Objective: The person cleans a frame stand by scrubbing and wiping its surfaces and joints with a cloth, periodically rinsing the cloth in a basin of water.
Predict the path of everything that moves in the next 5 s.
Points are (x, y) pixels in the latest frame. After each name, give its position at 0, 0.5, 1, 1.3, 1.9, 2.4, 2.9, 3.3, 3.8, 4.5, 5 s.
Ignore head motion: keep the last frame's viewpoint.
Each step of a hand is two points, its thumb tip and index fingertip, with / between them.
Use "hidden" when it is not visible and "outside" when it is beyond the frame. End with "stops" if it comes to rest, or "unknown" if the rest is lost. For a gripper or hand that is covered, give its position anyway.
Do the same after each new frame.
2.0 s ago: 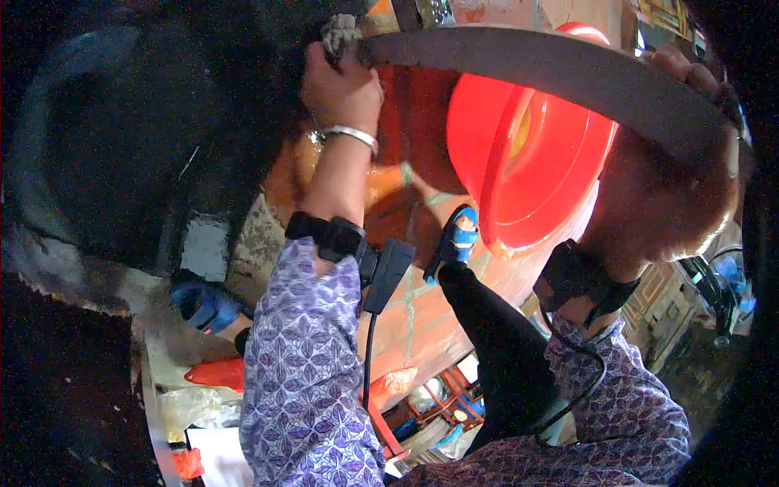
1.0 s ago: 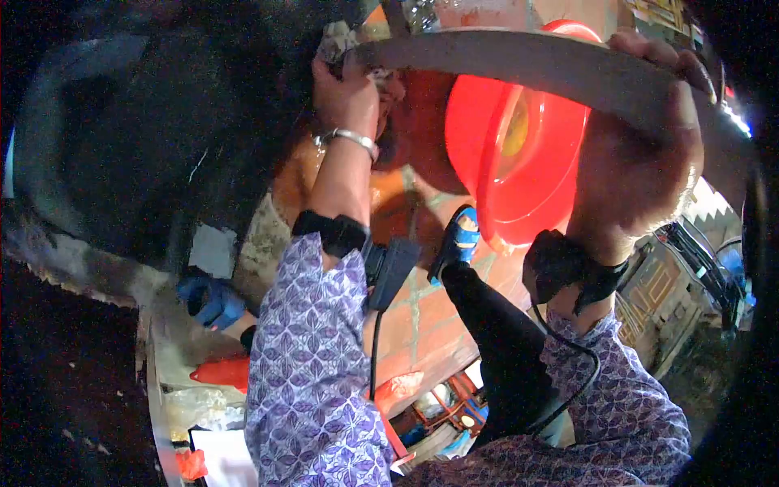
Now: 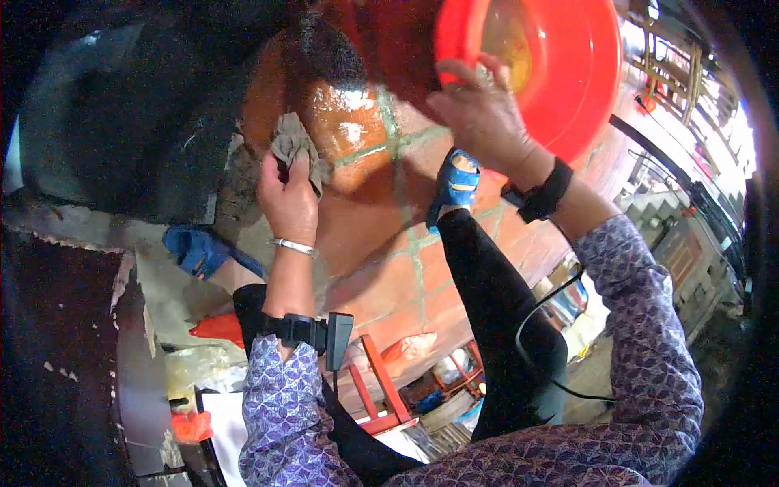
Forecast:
pale painted wooden frame stand: hidden hidden hidden hidden hidden outside (113, 6) (113, 5) outside (115, 1) (84, 22)
grey wiping cloth: (296, 146) (363, 138) (343, 65) (378, 77) outside (306, 71) (272, 47) (324, 55) (318, 46) (260, 25) (229, 54)
steel wool scrubber: (331, 51) (331, 51) (381, 60) (411, 67) hidden hidden (218, 130) (238, 206) (235, 160) (236, 124) (239, 144)
left hand: (300, 149)/(294, 137) (362, 129)/(354, 109) (339, 33)/(307, 24) (388, 78)/(380, 59) unknown
right hand: (454, 111)/(435, 96) (387, 138)/(384, 115) (391, 74)/(385, 72) (417, 67)/(390, 56) outside (305, 72)/(303, 67) (272, 66)/(270, 57) (306, 99)/(306, 82) (305, 122)/(313, 101) (258, 41)/(253, 33) (245, 74)/(226, 71)

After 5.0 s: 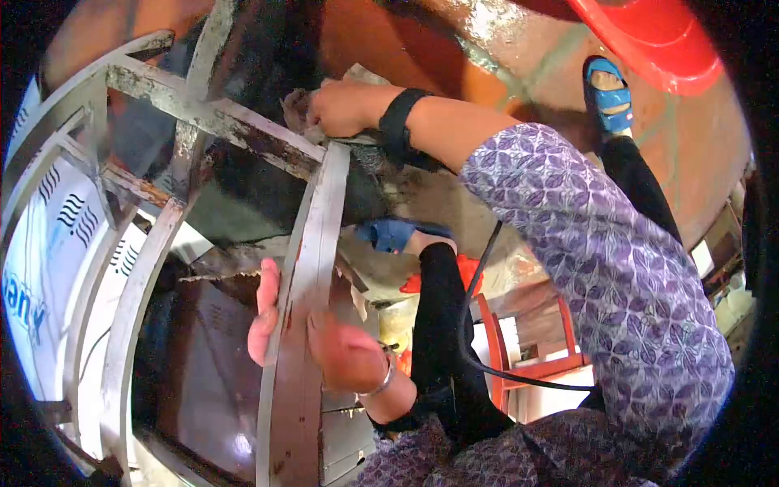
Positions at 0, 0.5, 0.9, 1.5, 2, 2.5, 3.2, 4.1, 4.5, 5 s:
pale painted wooden frame stand: (180, 195) (176, 199) (171, 211) (168, 207) (166, 208) (169, 203) (170, 220) (173, 212) stops
grey wiping cloth: (304, 112) (328, 130) (301, 161) (308, 157) (197, 34) (209, 1) (359, 212) (495, 144) (546, 184) (585, 187)
steel wool scrubber: (369, 158) (371, 199) (387, 232) (399, 219) hidden hidden (381, 241) (472, 197) (507, 229) (612, 8)
left hand: (305, 319)/(260, 304) (313, 305)/(267, 310) (309, 307)/(270, 301) (317, 303)/(270, 308) (312, 303)/(267, 306) (318, 303)/(272, 307) (317, 317)/(260, 316) (479, 231)/(458, 204) (521, 246)/(495, 223) (720, 243)/(633, 64)
right hand: (328, 118)/(316, 121) (337, 137)/(326, 130) (324, 177)/(314, 173) (328, 165)/(324, 154) (231, 62)/(229, 46) (224, 48)/(222, 25) (337, 180)/(329, 178) (505, 146)/(476, 126) (557, 208)/(529, 195) (590, 221)/(575, 215)

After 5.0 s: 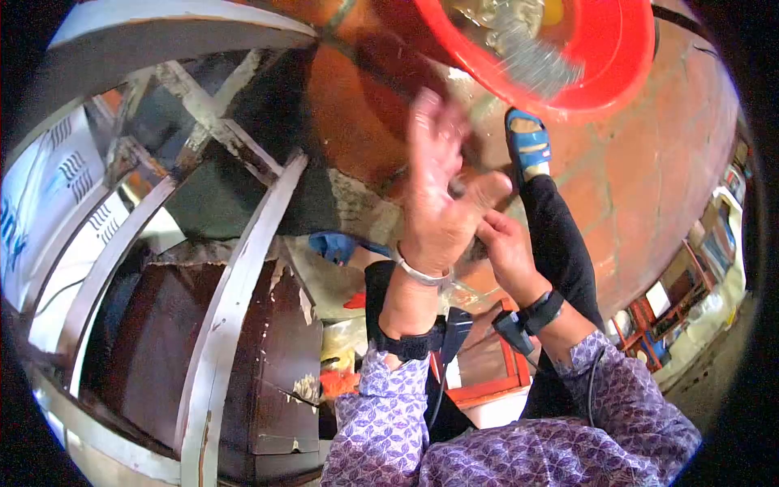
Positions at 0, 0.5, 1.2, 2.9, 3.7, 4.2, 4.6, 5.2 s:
grey wiping cloth: (469, 195) (415, 150) (243, 83) (235, 88) (224, 97) (221, 90) (232, 92) (235, 94)
steel wool scrubber: (536, 63) (558, 4) stops
left hand: (510, 178)/(436, 97) (375, 156)/(355, 138) (235, 78)/(221, 77) (165, 73)/(167, 78) (174, 71)/(158, 76) (174, 63)/(167, 75) (179, 84)/(167, 91) (197, 59)/(174, 71)
right hand: (472, 219)/(462, 216) (485, 204)/(480, 181) (489, 222)/(477, 207) (500, 225)/(488, 210) (469, 227)/(459, 213) (455, 233)/(445, 219) (453, 235)/(443, 220) (449, 232)/(439, 214)

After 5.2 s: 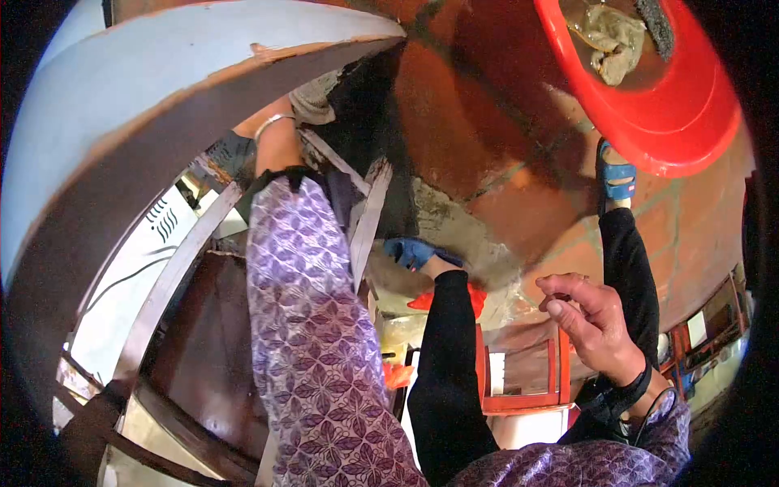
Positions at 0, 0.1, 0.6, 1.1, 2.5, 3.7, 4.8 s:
pale painted wooden frame stand: (225, 201) (225, 201) (225, 201) (225, 201) (225, 201) (249, 240) (318, 204)
grey wiping cloth: (314, 100) (309, 97) (306, 95) (330, 76) (540, 154) (583, 269) (434, 149)
left hand: (265, 59)/(236, 72) (259, 58)/(237, 64) (272, 95)/(257, 102) (317, 81)/(310, 72) (528, 159)/(514, 129) (290, 122)/(309, 83) (414, 341)/(379, 271)
right hand: (552, 307)/(546, 284) (556, 305)/(549, 283) (569, 323)/(562, 301) (565, 324)/(558, 303) (597, 304)/(596, 270) (583, 297)/(585, 268) (441, 178)/(435, 168)

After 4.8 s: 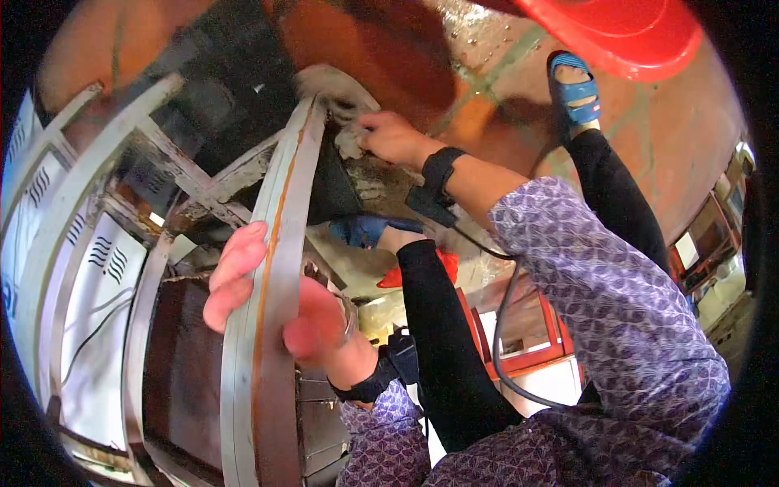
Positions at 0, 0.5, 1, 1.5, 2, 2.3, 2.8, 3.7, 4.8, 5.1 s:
pale painted wooden frame stand: (195, 201) (173, 210) (171, 224) (155, 253) (140, 289) (137, 297) (130, 320) (48, 326) stops
grey wiping cloth: (341, 103) (294, 96) (270, 127) (253, 150) (240, 172) (208, 213) (256, 179) (567, 170) (174, 124) (194, 113)
left hand: (302, 361)/(238, 270) (309, 374)/(234, 281) (300, 359)/(241, 294) (304, 366)/(243, 306) (316, 358)/(239, 303) (319, 353)/(246, 303) (310, 350)/(244, 302) (507, 125)/(520, 109) (171, 137)/(151, 146) (151, 132)/(139, 150)
right hand: (356, 135)/(348, 126) (302, 130)/(304, 115) (277, 162)/(273, 151) (268, 174)/(265, 162) (262, 183)/(250, 183) (212, 202)/(203, 199) (268, 177)/(274, 160) (612, 200)/(616, 197) (571, 226)/(553, 208) (566, 219)/(551, 202)

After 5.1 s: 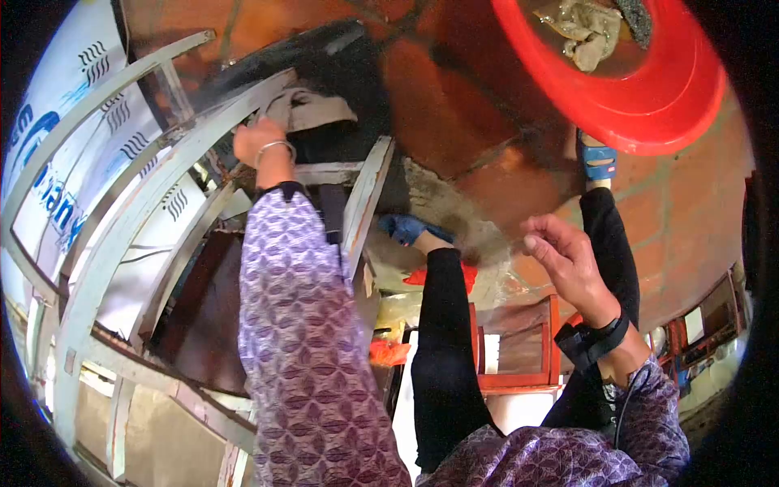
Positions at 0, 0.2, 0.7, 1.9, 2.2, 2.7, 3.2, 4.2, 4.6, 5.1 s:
grey wiping cloth: (304, 110) (294, 107) (295, 119) (303, 134) (199, 110) (187, 140) (114, 246) (58, 391) (80, 346) hidden
left hand: (268, 114)/(252, 123) (280, 125)/(268, 132) (280, 136)/(271, 142) (273, 113)/(261, 100) (158, 145)/(158, 134) (168, 148)/(154, 152) (90, 268)/(87, 253) unknown
right hand: (529, 238)/(526, 228) (525, 240)/(523, 230) (527, 238)/(524, 228) (542, 240)/(539, 229) (545, 248)/(542, 235) (544, 251)/(541, 238) (547, 265)/(544, 248) (546, 266)/(542, 248) (532, 274)/(530, 260) (531, 259)/(531, 246)

